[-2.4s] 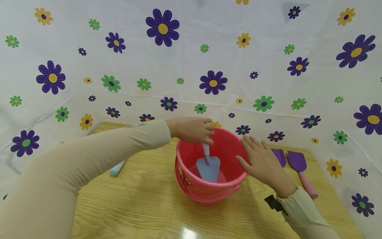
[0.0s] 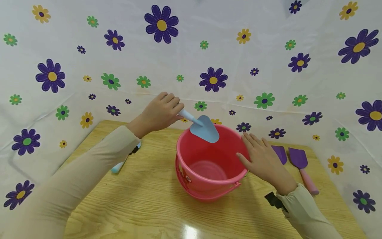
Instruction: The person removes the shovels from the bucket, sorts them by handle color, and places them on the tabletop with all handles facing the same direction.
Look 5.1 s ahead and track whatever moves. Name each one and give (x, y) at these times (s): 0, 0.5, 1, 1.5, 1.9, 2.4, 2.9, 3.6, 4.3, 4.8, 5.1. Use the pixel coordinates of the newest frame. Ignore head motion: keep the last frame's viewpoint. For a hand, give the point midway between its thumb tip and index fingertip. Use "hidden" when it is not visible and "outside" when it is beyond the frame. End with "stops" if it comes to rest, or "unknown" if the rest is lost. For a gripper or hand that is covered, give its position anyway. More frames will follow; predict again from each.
light blue toy shovel: (199, 123) (193, 115) (178, 110) (165, 114) (158, 121) (151, 125) (143, 127) (126, 125) (113, 131) (110, 134) (110, 136)
left hand: (176, 113) (169, 109) (155, 108) (143, 114) (138, 120) (132, 125) (124, 128) (108, 130) (97, 136) (95, 139) (96, 141)

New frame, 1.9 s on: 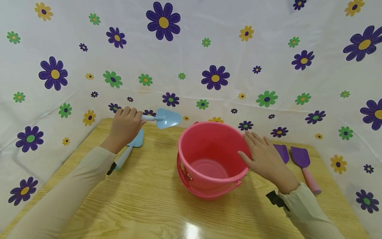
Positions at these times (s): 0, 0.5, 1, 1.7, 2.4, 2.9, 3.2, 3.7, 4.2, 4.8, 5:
light blue toy shovel: (160, 119) (153, 123) (144, 125) (128, 123) (115, 129) (112, 132) (112, 133) (112, 135) (112, 137) stops
left hand: (139, 118) (134, 123) (126, 126) (110, 127) (99, 134) (97, 137) (98, 139) (100, 141) (99, 143) (100, 147) (100, 147)

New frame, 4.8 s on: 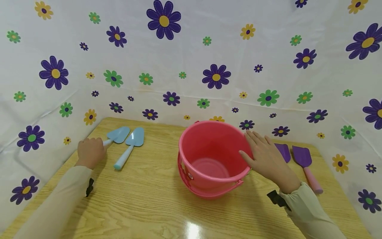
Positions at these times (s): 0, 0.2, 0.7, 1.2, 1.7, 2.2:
left hand: (101, 146) (101, 146) (103, 145) (105, 146) (106, 145) (107, 139)

